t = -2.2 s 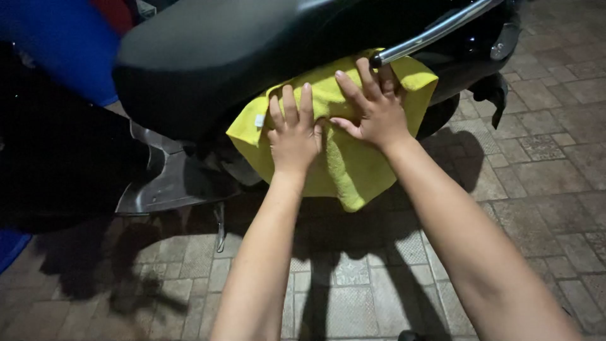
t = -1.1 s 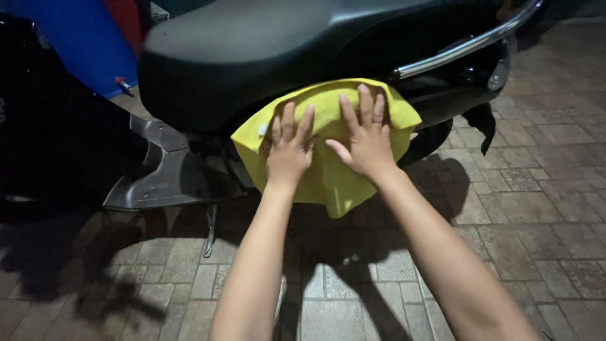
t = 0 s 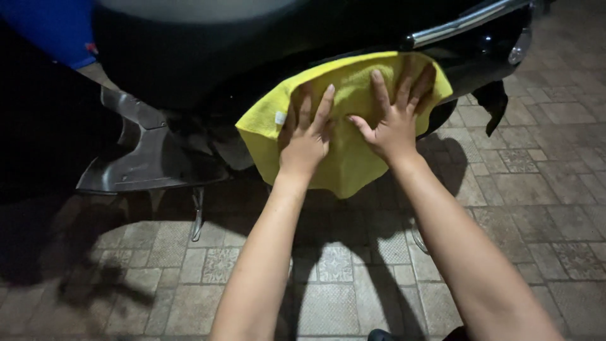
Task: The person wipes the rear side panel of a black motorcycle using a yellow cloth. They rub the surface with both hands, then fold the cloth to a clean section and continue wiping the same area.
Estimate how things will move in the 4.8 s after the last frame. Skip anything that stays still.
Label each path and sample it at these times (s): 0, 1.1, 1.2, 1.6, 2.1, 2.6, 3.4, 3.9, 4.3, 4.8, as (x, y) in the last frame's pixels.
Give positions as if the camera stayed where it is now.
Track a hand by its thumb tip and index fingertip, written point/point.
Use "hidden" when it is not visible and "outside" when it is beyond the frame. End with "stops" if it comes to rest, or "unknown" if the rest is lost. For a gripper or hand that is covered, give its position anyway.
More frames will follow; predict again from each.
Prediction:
yellow cloth: (343, 121) (356, 104) (361, 102) (373, 99) (383, 102) (392, 109) (373, 110) (403, 109) (394, 121) (376, 118)
left hand: (330, 117)/(332, 91) (342, 105)/(324, 67) (350, 105)/(334, 66) (361, 106)/(352, 61) (388, 99)/(371, 90) (410, 103)/(414, 68) (363, 106)/(357, 69) (403, 92)/(415, 58) (409, 112)/(421, 83) (374, 113)/(369, 93)
right hand: (349, 117)/(375, 77) (367, 86)/(396, 43) (375, 85)/(403, 44) (393, 78)/(425, 37) (403, 65)/(437, 37) (421, 85)/(462, 60) (377, 85)/(415, 48) (432, 71)/(456, 48) (395, 106)/(429, 74) (380, 83)/(414, 48)

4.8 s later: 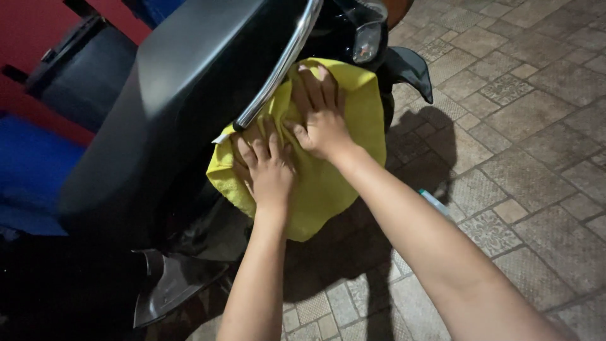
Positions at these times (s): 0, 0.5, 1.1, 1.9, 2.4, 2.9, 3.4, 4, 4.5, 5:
yellow cloth: (301, 152) (317, 131) (313, 157) (313, 130) (335, 132) (317, 157) (299, 157) (322, 131) (307, 147) (305, 148)
left hand: (299, 147)/(285, 132) (308, 138)/(306, 120) (300, 158)/(304, 129) (299, 140)/(296, 120) (336, 119)/(329, 89) (311, 154)/(306, 131) (287, 159)/(266, 131) (324, 130)/(321, 102) (312, 140)/(294, 111) (288, 144)/(263, 122)
right hand: (282, 124)/(293, 77) (310, 90)/(316, 56) (309, 130)/(330, 102) (312, 89)/(314, 54) (345, 85)/(361, 57) (321, 122)/(339, 89) (288, 130)/(297, 84) (321, 85)/(330, 54) (314, 125)/(324, 86) (290, 132)/(282, 96)

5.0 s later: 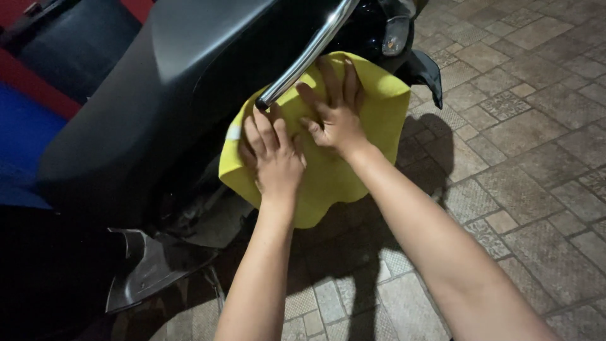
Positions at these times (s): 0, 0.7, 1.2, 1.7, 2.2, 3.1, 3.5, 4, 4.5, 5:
yellow cloth: (312, 140) (327, 117) (348, 118) (325, 147) (281, 162) (231, 176) (216, 172) (246, 151) (247, 175) (207, 186)
left hand: (295, 135)/(273, 109) (333, 116)/(322, 109) (357, 104)/(353, 77) (312, 143)/(318, 122) (280, 158)/(268, 133) (225, 180)/(193, 164) (197, 175)/(157, 164) (245, 149)/(213, 131) (237, 175)/(210, 163) (191, 197)/(154, 190)
right hand: (300, 122)/(296, 83) (327, 77)/(322, 53) (354, 81)/(363, 51) (322, 124)/(339, 86) (276, 155)/(281, 112) (224, 174)/(204, 142) (198, 169)/(170, 143) (243, 142)/(231, 106) (246, 163)/(230, 134) (196, 192)/(170, 163)

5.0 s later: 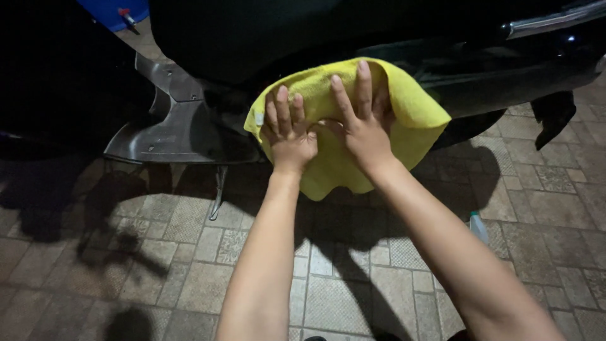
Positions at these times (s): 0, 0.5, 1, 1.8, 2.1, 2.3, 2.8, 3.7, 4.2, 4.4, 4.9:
yellow cloth: (343, 123) (354, 113) (380, 107) (392, 100) (397, 105) (399, 104) (400, 107) (364, 113) (370, 113) (379, 109) (374, 115)
left hand: (315, 124)/(299, 96) (322, 112)/(296, 75) (355, 113)/(340, 67) (361, 106)/(347, 59) (370, 106)/(360, 58) (373, 108)/(364, 60) (377, 109)/(375, 62) (339, 111)/(325, 74) (336, 108)/(321, 70) (352, 103)/(340, 65) (360, 112)/(354, 76)
right hand: (320, 122)/(334, 81) (327, 108)/(337, 63) (361, 107)/(395, 52) (370, 103)/(406, 42) (382, 102)/(421, 42) (383, 104)/(424, 43) (393, 98)/(436, 44) (349, 108)/(383, 57) (355, 105)/(377, 60) (372, 102)/(398, 59) (378, 104)/(417, 61)

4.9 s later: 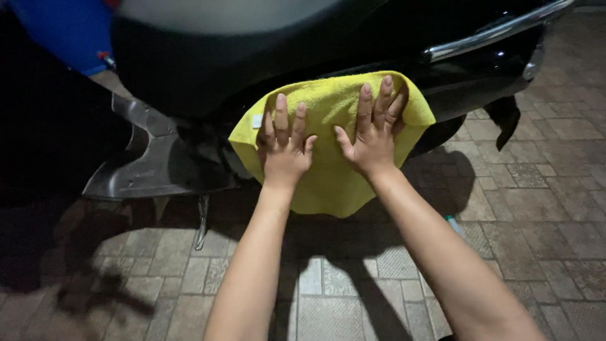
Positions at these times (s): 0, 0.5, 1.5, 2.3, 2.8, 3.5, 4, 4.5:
yellow cloth: (329, 138) (319, 137) (339, 136) (316, 134) (339, 127) (320, 152) (305, 146) (328, 131)
left hand: (316, 137)/(305, 105) (297, 140)/(277, 107) (316, 143)/(308, 106) (295, 135)/(266, 102) (330, 126)/(290, 95) (308, 150)/(295, 125) (280, 142)/(255, 115) (316, 124)/(285, 96)
right hand: (334, 127)/(362, 87) (315, 130)/(324, 92) (340, 131)/(363, 91) (305, 126)/(321, 84) (334, 117)/(354, 73) (312, 147)/(324, 112) (292, 141)/(292, 103) (324, 121)/(341, 79)

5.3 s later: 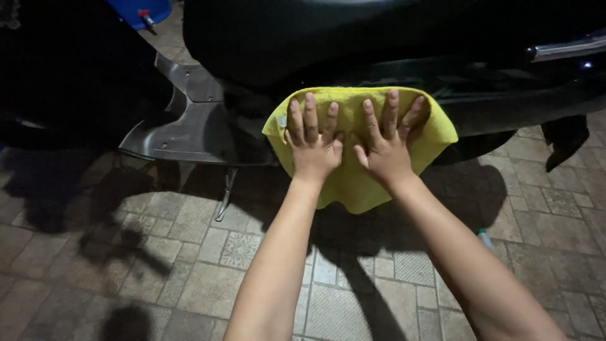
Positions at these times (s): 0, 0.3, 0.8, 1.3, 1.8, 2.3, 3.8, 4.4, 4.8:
yellow cloth: (358, 144) (345, 138) (371, 129) (392, 130) (367, 146) (359, 135) (369, 153) (361, 143) (373, 130)
left hand: (342, 133)/(339, 103) (321, 128)/(309, 95) (355, 122)/(338, 83) (390, 126)/(385, 88) (351, 137)/(350, 112) (334, 133)/(325, 97) (360, 143)/(359, 118) (340, 135)/(324, 105) (351, 123)/(330, 88)
right hand: (350, 140)/(363, 102) (324, 134)/(335, 94) (361, 120)/(369, 82) (397, 116)/(419, 79) (364, 143)/(385, 106) (343, 130)/(360, 92) (368, 141)/(402, 105) (353, 137)/(367, 95) (361, 114)/(374, 77)

